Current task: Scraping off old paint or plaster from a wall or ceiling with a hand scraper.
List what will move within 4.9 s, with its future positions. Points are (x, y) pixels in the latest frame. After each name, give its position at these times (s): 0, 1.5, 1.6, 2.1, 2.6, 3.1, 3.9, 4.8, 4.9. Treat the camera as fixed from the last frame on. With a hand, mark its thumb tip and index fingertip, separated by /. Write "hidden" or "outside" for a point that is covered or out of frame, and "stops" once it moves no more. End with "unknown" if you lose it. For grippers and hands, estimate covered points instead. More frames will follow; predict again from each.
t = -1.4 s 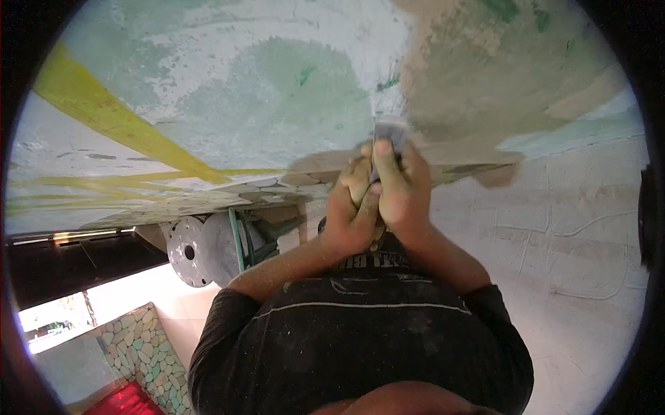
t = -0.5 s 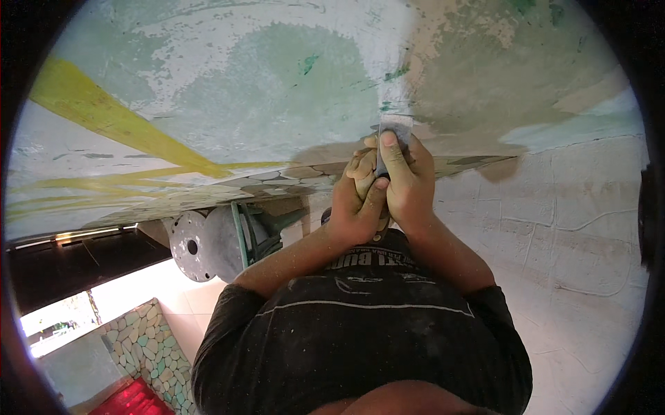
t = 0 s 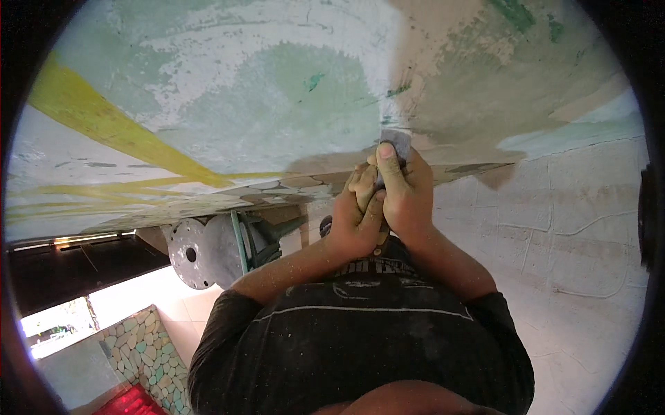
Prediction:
left hand: (379, 195)/(375, 163) (379, 192)/(372, 157) (382, 195)/(375, 157) (381, 185)/(378, 148) (378, 190)/(372, 156) (383, 187)/(376, 152) (391, 188)/(386, 152) (387, 186)/(392, 152) (384, 193)/(390, 157)

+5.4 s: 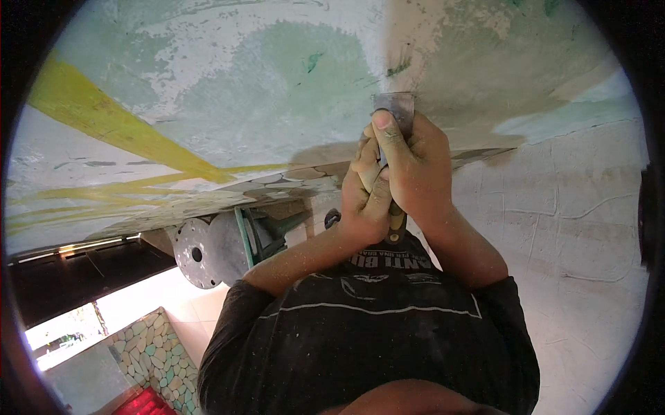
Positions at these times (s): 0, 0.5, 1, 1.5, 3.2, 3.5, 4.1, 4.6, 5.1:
metal hand scraper: (393, 137) (393, 142) (390, 149) (382, 157) (497, 113) stops
folded beige sandpaper: (368, 166) (368, 171) (368, 173) (359, 177) (348, 121) (363, 113) (373, 99) (370, 132) (366, 137)
left hand: (388, 175)/(385, 140) (386, 175)/(382, 142) (383, 176)/(381, 145) (375, 179)/(372, 163) (382, 126)/(352, 128) (389, 117)/(371, 106) (395, 115)/(373, 108) (388, 130)/(365, 133) (382, 135)/(360, 139)
right hand: (382, 121)/(379, 139) (384, 125)/(380, 142) (380, 130)/(379, 146) (381, 158)/(384, 165) (488, 110)/(491, 108) (486, 108)/(491, 106) (494, 110)/(494, 106) stops

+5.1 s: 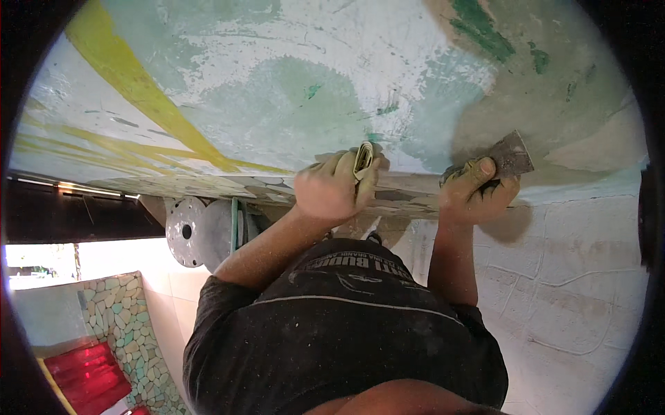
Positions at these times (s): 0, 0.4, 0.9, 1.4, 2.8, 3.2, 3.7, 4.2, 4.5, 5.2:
folded beige sandpaper: (363, 160) (366, 161) (368, 152) (372, 139) (342, 78) (356, 109) (365, 90) (408, 102) (373, 156) (380, 138)
left hand: (378, 161)/(357, 160) (382, 163)/(358, 160) (387, 155)/(357, 153) (390, 142)/(356, 137) (389, 117)/(356, 94) (382, 132)/(350, 109) (389, 128)/(358, 111) (409, 135)/(376, 123) (378, 163)/(361, 147) (382, 154)/(355, 148)

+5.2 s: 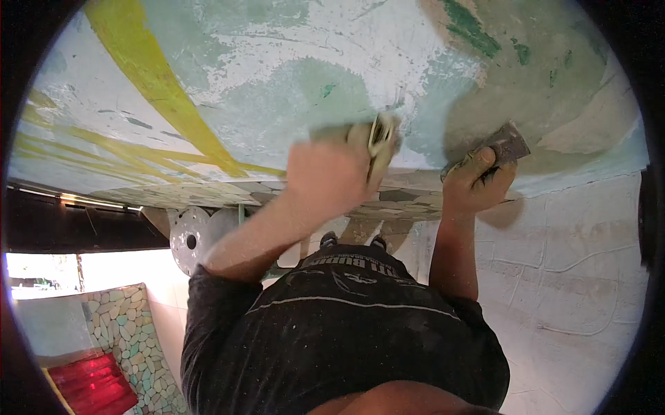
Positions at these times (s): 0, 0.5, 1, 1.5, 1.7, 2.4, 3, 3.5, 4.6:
metal hand scraper: (492, 154) (489, 151) (489, 150) (489, 151) (494, 156) (487, 149) (488, 152) (384, 181) (399, 174)
folded beige sandpaper: (381, 135) (368, 158) (381, 155) (387, 154) (385, 85) (376, 151) (366, 164) (360, 174) (380, 182)
left hand: (384, 150)/(359, 145) (375, 160)/(359, 148) (394, 159)/(369, 158) (394, 160)/(370, 154) (406, 119)/(370, 116) (385, 160)/(359, 155) (374, 172)/(362, 158) (364, 186)/(360, 173) (390, 192)/(386, 167)
right hand: (486, 148)/(492, 143) (486, 149)/(491, 140) (484, 147)/(490, 141) (482, 147)/(489, 140) (488, 150)/(491, 147) (479, 144)/(486, 140) (481, 150)/(481, 151) (385, 181)/(382, 187) (404, 157)/(393, 154)

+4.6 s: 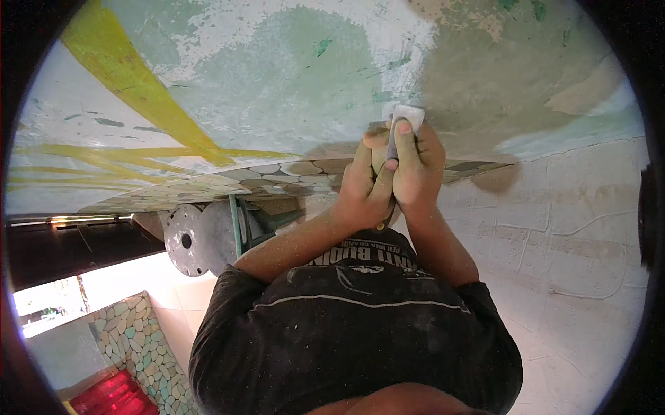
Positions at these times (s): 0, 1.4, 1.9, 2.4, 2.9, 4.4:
metal hand scraper: (401, 143) (358, 151) (324, 162) (342, 171) (359, 157) (367, 104)
folded beige sandpaper: (380, 154) (341, 162) (308, 172) (325, 180) (334, 176) (340, 130)
left hand: (393, 164)/(386, 136) (349, 168)/(349, 145) (315, 180)/(316, 157) (331, 188)/(332, 167) (344, 181)/(344, 153) (350, 137)/(355, 107)
right hand: (407, 124)/(393, 122) (353, 146)/(337, 144) (324, 159)/(306, 162) (339, 169)/(320, 169) (353, 158)/(330, 151) (351, 84)/(343, 91)

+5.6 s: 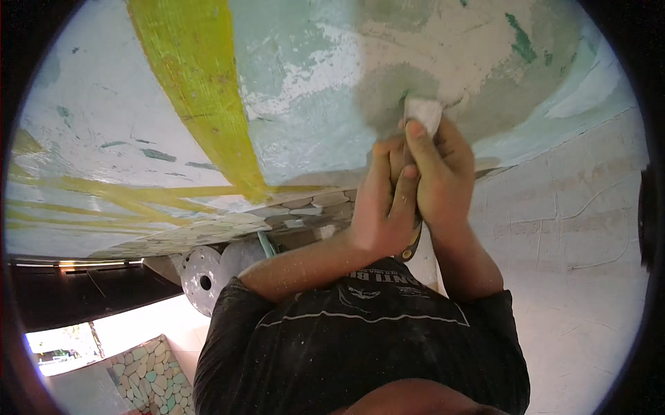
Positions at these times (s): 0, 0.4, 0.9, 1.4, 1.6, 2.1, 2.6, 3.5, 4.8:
metal hand scraper: (420, 140) (386, 154) (305, 156) (302, 143) (299, 158) (299, 140) (321, 194) (309, 181) (332, 190)
folded beige sandpaper: (396, 164) (365, 178) (291, 183) (286, 176) (286, 189) (284, 176) (311, 204) (298, 200) (320, 202)
left hand: (408, 169)/(405, 140) (376, 179)/(372, 148) (298, 182)/(292, 148) (292, 175)/(282, 133) (294, 180)/(283, 140) (291, 178)/(280, 134) (316, 205)/(315, 193) (300, 193)/(313, 186) (326, 198)/(330, 191)
right hand: (414, 121)/(400, 129) (379, 134)/(367, 136) (295, 139)/(282, 146) (289, 127)/(277, 141) (287, 141)/(279, 151) (287, 127)/(274, 138) (315, 183)/(306, 190) (299, 176)/(295, 187) (322, 173)/(314, 187)

